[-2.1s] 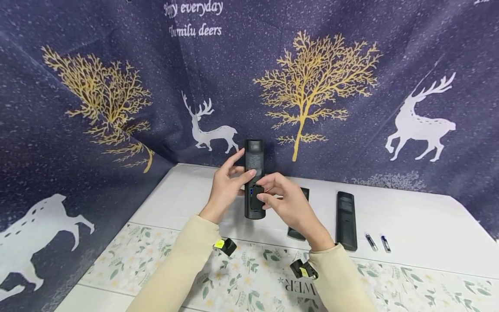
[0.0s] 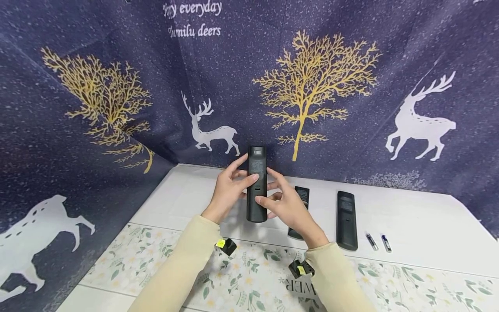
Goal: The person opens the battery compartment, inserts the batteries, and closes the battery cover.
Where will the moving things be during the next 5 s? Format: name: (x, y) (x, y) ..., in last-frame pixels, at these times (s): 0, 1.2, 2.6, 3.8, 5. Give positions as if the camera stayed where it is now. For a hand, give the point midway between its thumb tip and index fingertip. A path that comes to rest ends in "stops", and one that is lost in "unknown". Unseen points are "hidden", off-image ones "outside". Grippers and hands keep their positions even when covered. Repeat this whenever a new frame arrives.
black remote control: (257, 184) (253, 210) (246, 212) (248, 202) (248, 202)
black battery cover: (257, 201) (252, 224) (246, 224) (247, 210) (247, 210)
left hand: (251, 164) (249, 193) (241, 189) (290, 185) (297, 196)
right hand: (261, 183) (256, 211) (255, 210) (313, 190) (306, 204)

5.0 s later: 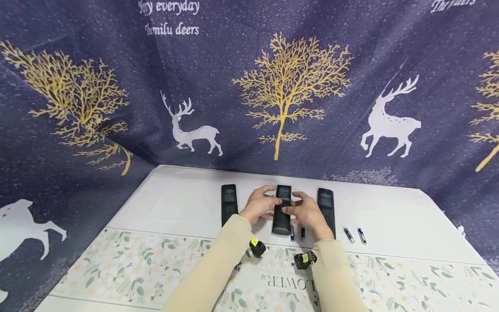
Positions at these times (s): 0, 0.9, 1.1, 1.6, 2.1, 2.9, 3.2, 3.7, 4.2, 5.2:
black remote control: (282, 210) (285, 200) (285, 198) (283, 195) (283, 192) (284, 192) (283, 191) (281, 189) stops
black battery cover: (281, 221) (285, 212) (285, 210) (285, 206) (284, 205) (284, 206) (284, 205) (284, 201) (291, 188) (298, 205)
left hand: (278, 194) (279, 186) (278, 181) (276, 175) (275, 171) (275, 171) (274, 169) (271, 168) stops
right hand: (288, 202) (288, 194) (288, 193) (285, 199) (285, 200) (284, 201) (284, 200) (284, 197) (296, 183) (303, 200)

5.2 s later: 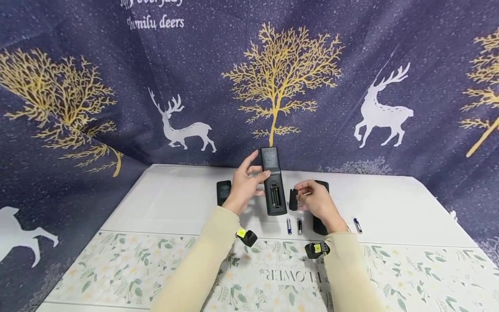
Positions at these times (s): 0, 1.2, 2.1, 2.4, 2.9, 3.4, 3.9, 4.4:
blue and silver battery: (289, 226) (289, 226) (289, 226) (289, 226) (289, 225) (287, 223) (287, 219) (291, 203)
right hand: (298, 194) (294, 199) (286, 211) (286, 220) (286, 230) (287, 229) (285, 222) (288, 204)

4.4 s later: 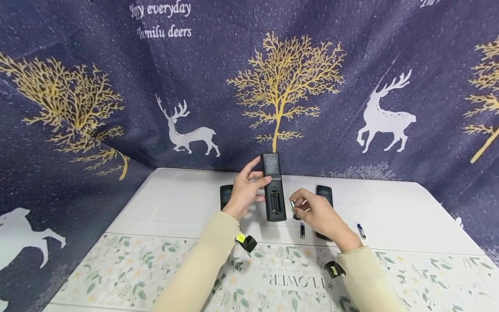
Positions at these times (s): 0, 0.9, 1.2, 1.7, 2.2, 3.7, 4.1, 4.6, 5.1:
blue and silver battery: (294, 206) (283, 199) (281, 201) stops
right hand: (291, 207) (284, 201) (283, 206) (280, 209) (276, 215) (283, 195) (284, 194) (284, 195) (296, 207)

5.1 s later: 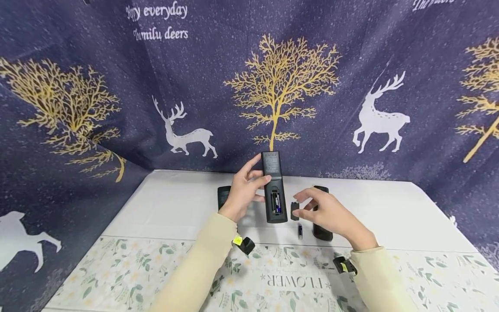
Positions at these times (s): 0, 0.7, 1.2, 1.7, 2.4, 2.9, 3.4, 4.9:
blue and silver battery: (278, 203) (277, 203) (278, 204) (278, 204) (278, 205) (278, 204) (279, 206) (283, 211)
blue and silver battery: (300, 231) (300, 231) (300, 230) (298, 231) (294, 229) (294, 217) (295, 198) (281, 208)
right hand: (294, 207) (299, 223) (298, 233) (298, 234) (292, 233) (294, 220) (297, 201) (281, 201)

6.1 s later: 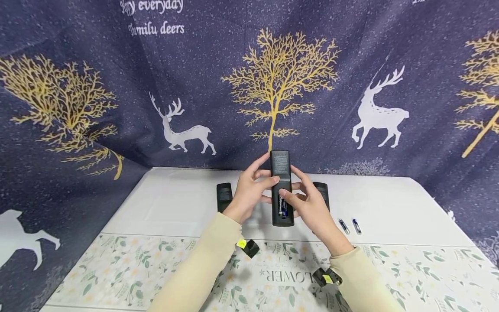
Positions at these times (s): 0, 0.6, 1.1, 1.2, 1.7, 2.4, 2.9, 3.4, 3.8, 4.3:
right hand: (286, 178) (286, 180) (286, 180) (286, 180) (287, 181) (295, 190) (293, 198) (293, 200) (294, 206) (292, 207)

